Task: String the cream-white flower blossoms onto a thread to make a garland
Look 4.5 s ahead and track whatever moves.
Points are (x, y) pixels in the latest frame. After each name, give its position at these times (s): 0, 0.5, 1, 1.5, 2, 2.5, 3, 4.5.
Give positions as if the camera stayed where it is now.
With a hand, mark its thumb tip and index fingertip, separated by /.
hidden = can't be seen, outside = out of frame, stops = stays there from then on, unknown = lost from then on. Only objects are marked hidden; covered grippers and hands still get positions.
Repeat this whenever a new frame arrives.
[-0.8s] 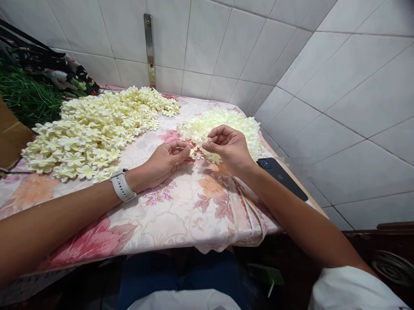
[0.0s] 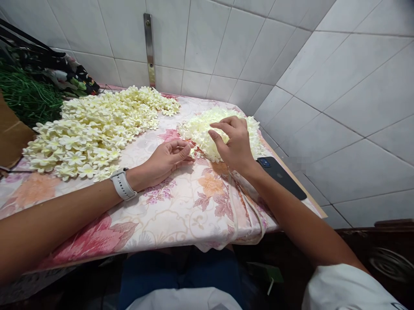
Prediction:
right hand: (208, 131)/(208, 132) (192, 157)/(188, 152) (192, 155)/(197, 158) (200, 144)/(209, 137) (202, 150)/(210, 139) (206, 151)/(216, 138) (202, 140)/(206, 133) (199, 143)/(204, 143)

